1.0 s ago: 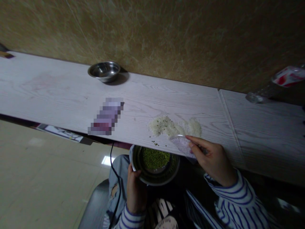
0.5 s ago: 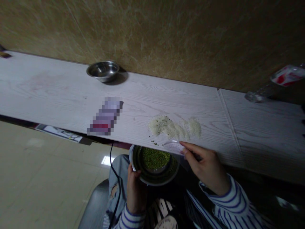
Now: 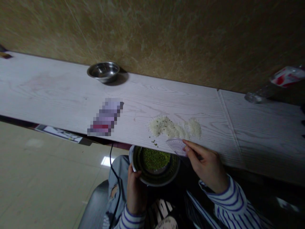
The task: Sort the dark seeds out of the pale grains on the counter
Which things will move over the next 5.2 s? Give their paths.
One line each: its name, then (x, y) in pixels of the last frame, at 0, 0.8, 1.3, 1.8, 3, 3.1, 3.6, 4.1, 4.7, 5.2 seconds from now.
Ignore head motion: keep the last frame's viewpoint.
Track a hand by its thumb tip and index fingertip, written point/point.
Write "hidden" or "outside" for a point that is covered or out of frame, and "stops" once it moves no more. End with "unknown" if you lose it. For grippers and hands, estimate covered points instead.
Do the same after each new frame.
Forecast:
clear plastic protractor: (177, 146) (179, 144) (172, 143) (172, 139) (167, 143) (166, 143) (167, 143) (166, 143) (166, 142) (164, 140)
right hand: (188, 147)/(179, 141) (185, 141)/(176, 136) (181, 143)/(171, 138) (180, 136)/(170, 132) (174, 141)/(165, 136) (173, 141)/(165, 137) (174, 141)/(165, 137) (174, 141)/(164, 137) (173, 139)/(163, 136) (168, 136)/(158, 133)

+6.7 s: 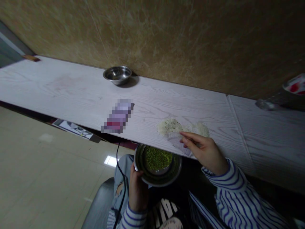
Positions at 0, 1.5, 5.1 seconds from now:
clear plastic protractor: (179, 142) (210, 131) (192, 134)
right hand: (181, 138)/(175, 134) (210, 132)/(215, 124) (195, 132)/(192, 131)

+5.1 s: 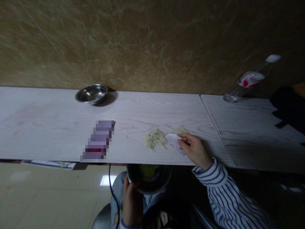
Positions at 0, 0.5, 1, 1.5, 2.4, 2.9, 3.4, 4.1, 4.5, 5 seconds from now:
clear plastic protractor: (175, 142) (176, 147) (175, 147) (171, 151) (170, 149) (166, 156) (173, 146) (167, 150) (163, 153) (168, 147)
right hand: (176, 140)/(175, 138) (178, 146)/(176, 143) (177, 145)/(175, 142) (175, 150)/(171, 147) (172, 148)/(170, 146) (171, 154)/(167, 151) (176, 145)/(172, 141) (170, 147)/(167, 144) (169, 150)/(165, 149) (171, 144)/(168, 142)

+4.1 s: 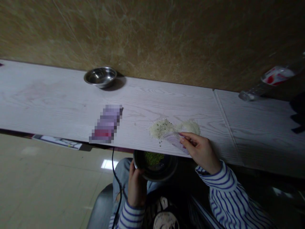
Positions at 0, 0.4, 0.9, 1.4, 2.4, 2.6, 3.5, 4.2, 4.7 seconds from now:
clear plastic protractor: (175, 141) (171, 143) (176, 138) (169, 140) (168, 142) (166, 147) (168, 144) (165, 145) (163, 142)
right hand: (180, 138)/(175, 136) (178, 141)/(173, 140) (180, 136)/(176, 133) (173, 137)/(168, 134) (175, 139)/(169, 138) (174, 144)/(167, 142) (176, 142)/(168, 139) (173, 143)/(166, 140) (170, 140)/(163, 137)

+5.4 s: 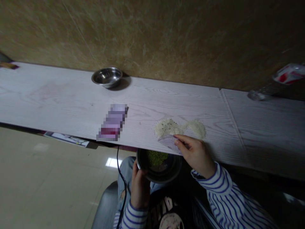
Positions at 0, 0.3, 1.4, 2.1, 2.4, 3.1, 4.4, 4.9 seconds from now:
clear plastic protractor: (168, 142) (178, 134) (169, 120) (164, 128) (173, 129) (175, 129) (175, 141) (176, 144)
right hand: (176, 139)/(169, 137) (184, 133)/(177, 131) (173, 118)/(168, 116) (169, 125)/(164, 124) (178, 125)/(172, 124) (181, 127)/(174, 124) (183, 137)/(175, 136) (183, 141)/(175, 139)

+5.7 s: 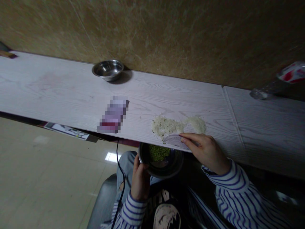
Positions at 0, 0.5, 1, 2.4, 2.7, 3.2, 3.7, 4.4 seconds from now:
clear plastic protractor: (174, 141) (174, 138) (172, 141) (176, 138) (173, 139) (171, 137) (171, 133) (171, 137)
right hand: (183, 137)/(174, 137) (182, 136)/(175, 134) (180, 137)/(172, 136) (183, 135)/(176, 133) (180, 136)/(174, 134) (177, 133)/(171, 132) (178, 130)/(171, 128) (178, 134)/(171, 133)

